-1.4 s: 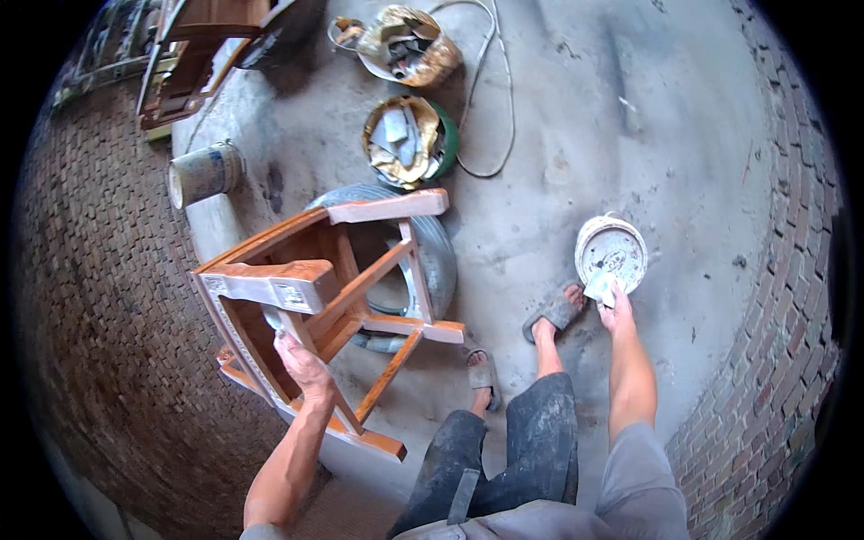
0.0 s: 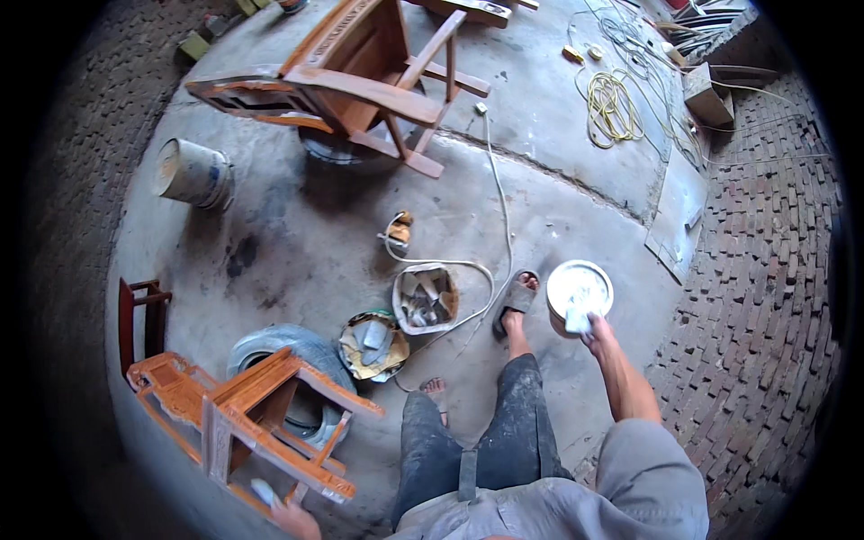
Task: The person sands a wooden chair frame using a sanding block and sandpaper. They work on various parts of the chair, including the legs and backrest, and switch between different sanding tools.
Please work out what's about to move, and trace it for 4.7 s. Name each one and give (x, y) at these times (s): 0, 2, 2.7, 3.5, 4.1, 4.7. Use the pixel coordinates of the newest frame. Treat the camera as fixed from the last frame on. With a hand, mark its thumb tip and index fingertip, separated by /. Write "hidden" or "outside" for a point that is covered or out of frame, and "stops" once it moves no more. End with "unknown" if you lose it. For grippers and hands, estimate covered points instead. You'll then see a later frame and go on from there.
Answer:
small white bucket: (579, 293) (548, 192) stops
red sanding pad: (265, 493) hidden (477, 242) (454, 186) (300, 40) (301, 47)
pale folded sandpaper: (578, 321) (540, 207) (492, 154) (480, 150) (476, 116) (445, 122)
left hand: (289, 496)/(272, 489) (538, 224)/(533, 246) (449, 186)/(467, 213) (456, 145)/(462, 164) (338, 37)/(321, 29) (345, 52)/(325, 35)
right hand: (590, 313)/(590, 314) (554, 192)/(551, 208) (515, 157)/(498, 160) (478, 151)/(456, 131) (465, 118)/(457, 120) (441, 123)/(427, 115)

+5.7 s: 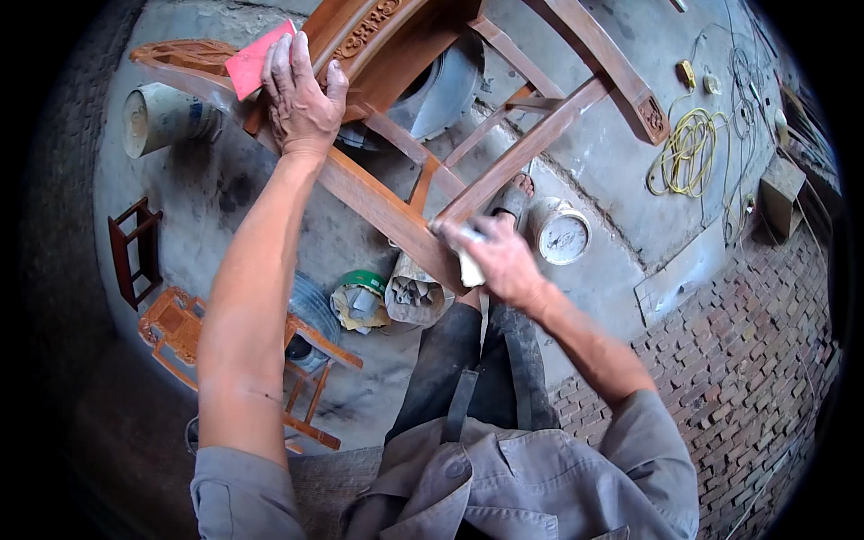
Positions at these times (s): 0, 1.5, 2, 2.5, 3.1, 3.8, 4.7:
pale folded sandpaper: (468, 259) (604, 119) (610, 152) (555, 177) (511, 172) (600, 114) (643, 177)
left hand: (339, 62)/(304, 31) (331, 67)/(301, 34) (329, 69)/(297, 37) (333, 63)/(302, 32) (332, 66)/(302, 34) (333, 65)/(303, 33) (322, 71)/(296, 37)
right hand: (473, 255)/(454, 214) (605, 127)/(604, 81) (606, 151)/(616, 100) (531, 209)/(522, 155) (535, 188)/(526, 142) (571, 148)/(589, 110) (637, 180)/(668, 141)

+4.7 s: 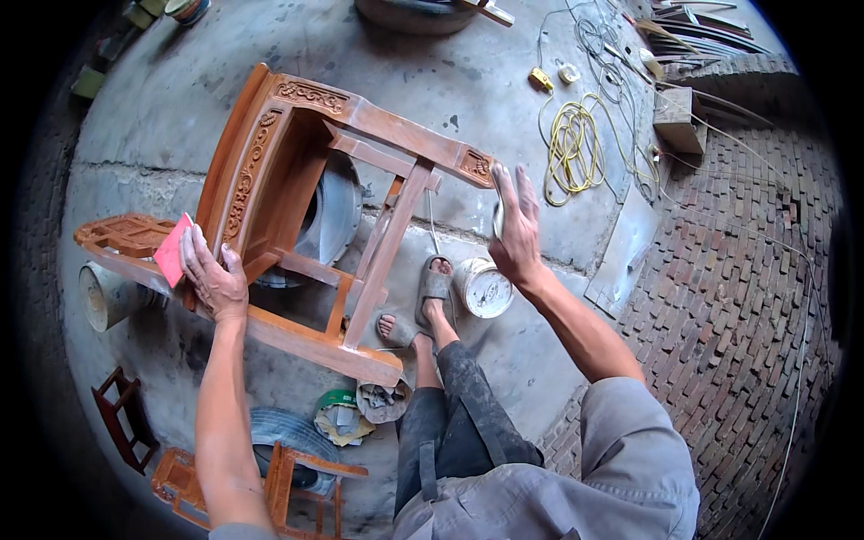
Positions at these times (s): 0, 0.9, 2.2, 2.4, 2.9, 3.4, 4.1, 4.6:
pale folded sandpaper: (498, 216) (495, 188) hidden hidden (505, 221) (482, 206) stops
right hand: (498, 220)/(503, 173) (496, 199)/(507, 160) (482, 216)/(468, 175) (478, 218)/(460, 176) (504, 218)/(481, 178) (485, 209)/(473, 165) stops

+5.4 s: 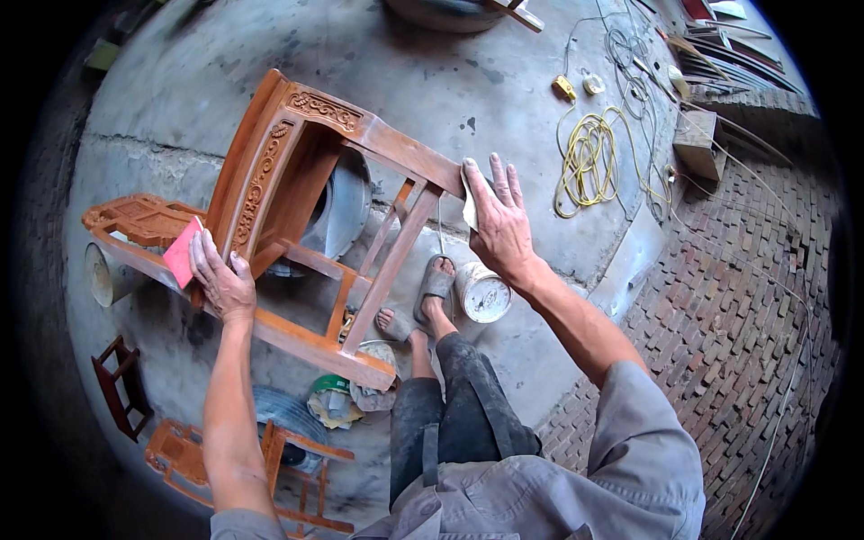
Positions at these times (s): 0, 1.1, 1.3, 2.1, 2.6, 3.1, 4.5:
pale folded sandpaper: (470, 205) (446, 198) (381, 157) (403, 182) (358, 160) (437, 195) (428, 287)
right hand: (478, 216)/(472, 161) (441, 207)/(434, 163) (403, 180)/(398, 132) (406, 192)/(393, 146) (373, 169)/(352, 124) (446, 207)/(436, 162) (434, 280)/(410, 239)

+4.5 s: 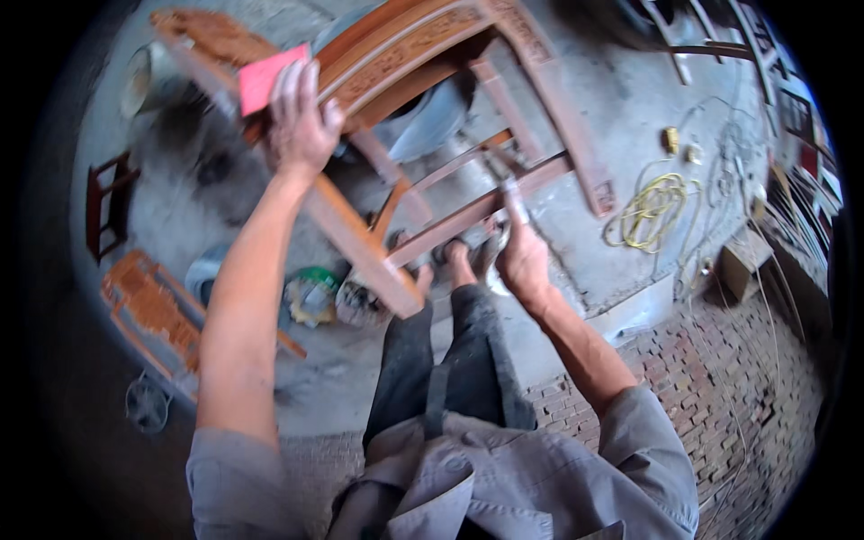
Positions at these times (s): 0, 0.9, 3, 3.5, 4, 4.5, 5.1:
red sanding pad: (270, 78) (259, 82) (499, 119) (492, 121) (507, 126) (504, 122) (495, 111)
pale folded sandpaper: (497, 240) (387, 303) (410, 310) (301, 170) (304, 157) (339, 215) (365, 233)
left hand: (331, 101)/(314, 62) (339, 93)/(320, 52) (397, 292)/(400, 265) (345, 208)/(330, 176) (318, 176)/(313, 137) (361, 244)/(361, 212) (416, 318)/(426, 293)
right hand: (503, 237)/(509, 189) (401, 312)/(393, 274) (498, 121)/(514, 124) (493, 121)/(509, 122) (505, 130)/(518, 131) (502, 125)/(517, 126) (496, 109)/(515, 113)

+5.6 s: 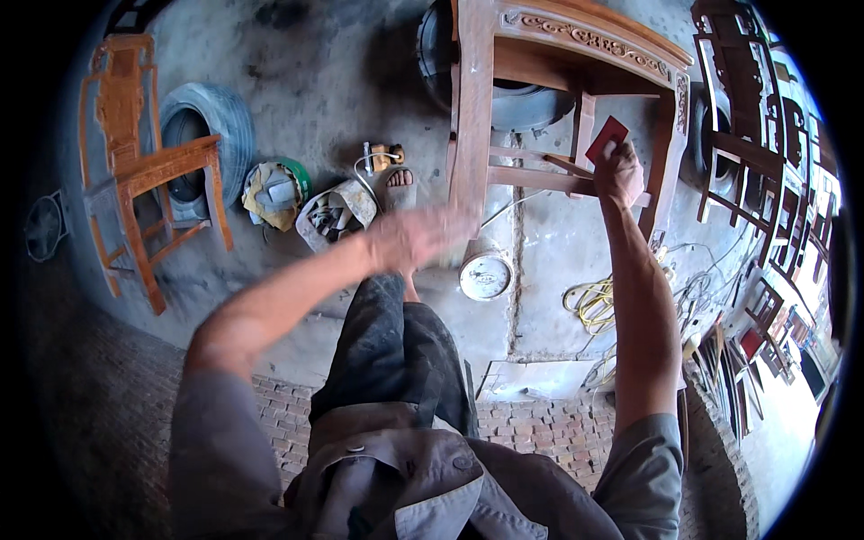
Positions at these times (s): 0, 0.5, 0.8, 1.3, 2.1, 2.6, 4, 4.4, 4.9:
red sanding pad: (607, 140) (600, 139) (600, 143) (599, 148) (593, 159) (596, 163) (598, 165) (596, 160) (592, 157)
pale folded sandpaper: (451, 97) (455, 51) (457, 22) (452, 113) (456, 14) (454, 14) (427, 42) (447, 27) (472, 9)
left hand: (441, 250)/(474, 228) (460, 113)/(488, 83) (476, 68)/(487, 41) (463, 139)/(472, 108) (434, 30)/outside (438, 26)/(484, 8) (442, 20)/(451, 15) (468, 46)/(487, 20) (465, 27)/(514, 13)
right hand: (611, 137)/(613, 149) (607, 137)/(609, 150) (605, 140)/(607, 153) (605, 148)/(608, 158) (597, 164)/(602, 167) (598, 170)/(603, 171) (603, 170)/(606, 173) (596, 165)/(602, 168) (589, 167)/(597, 168)

